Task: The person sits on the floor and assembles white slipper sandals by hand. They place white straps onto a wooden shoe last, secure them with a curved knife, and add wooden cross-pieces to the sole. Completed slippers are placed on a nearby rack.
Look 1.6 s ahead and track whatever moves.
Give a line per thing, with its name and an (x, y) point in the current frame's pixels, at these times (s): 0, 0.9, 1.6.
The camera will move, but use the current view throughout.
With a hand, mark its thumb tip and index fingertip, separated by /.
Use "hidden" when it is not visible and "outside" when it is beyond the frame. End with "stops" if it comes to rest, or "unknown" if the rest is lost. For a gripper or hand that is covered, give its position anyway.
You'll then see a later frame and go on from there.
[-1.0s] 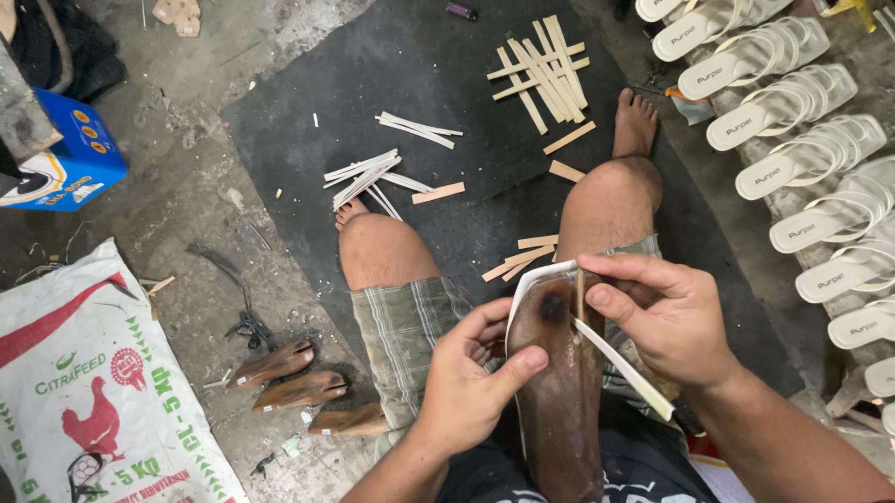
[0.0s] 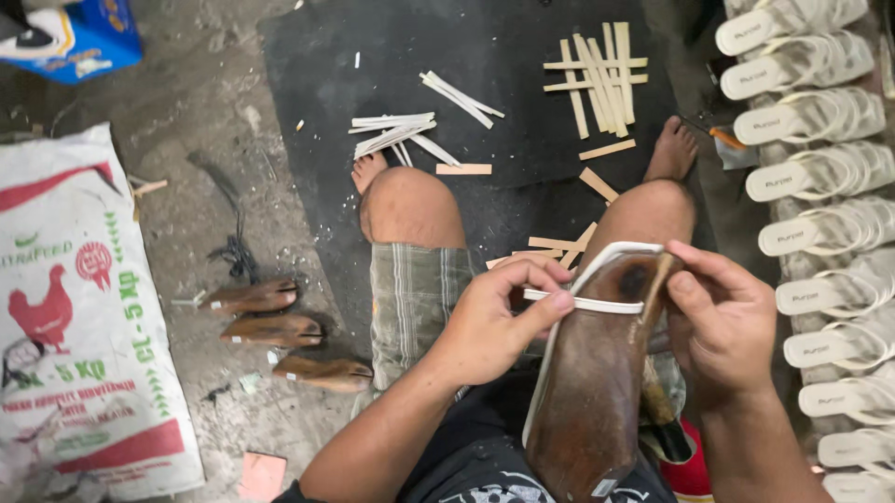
wooden shoe last with white sole: (593, 370) (608, 404) (558, 323)
white sandal strap: (586, 303) (615, 370) (560, 271)
left hand: (567, 302)/(557, 304) (568, 344)/(671, 338) (542, 310)/(548, 282)
right hand: (678, 279)/(675, 251) (719, 324)/(709, 297) (623, 241)/(614, 219)

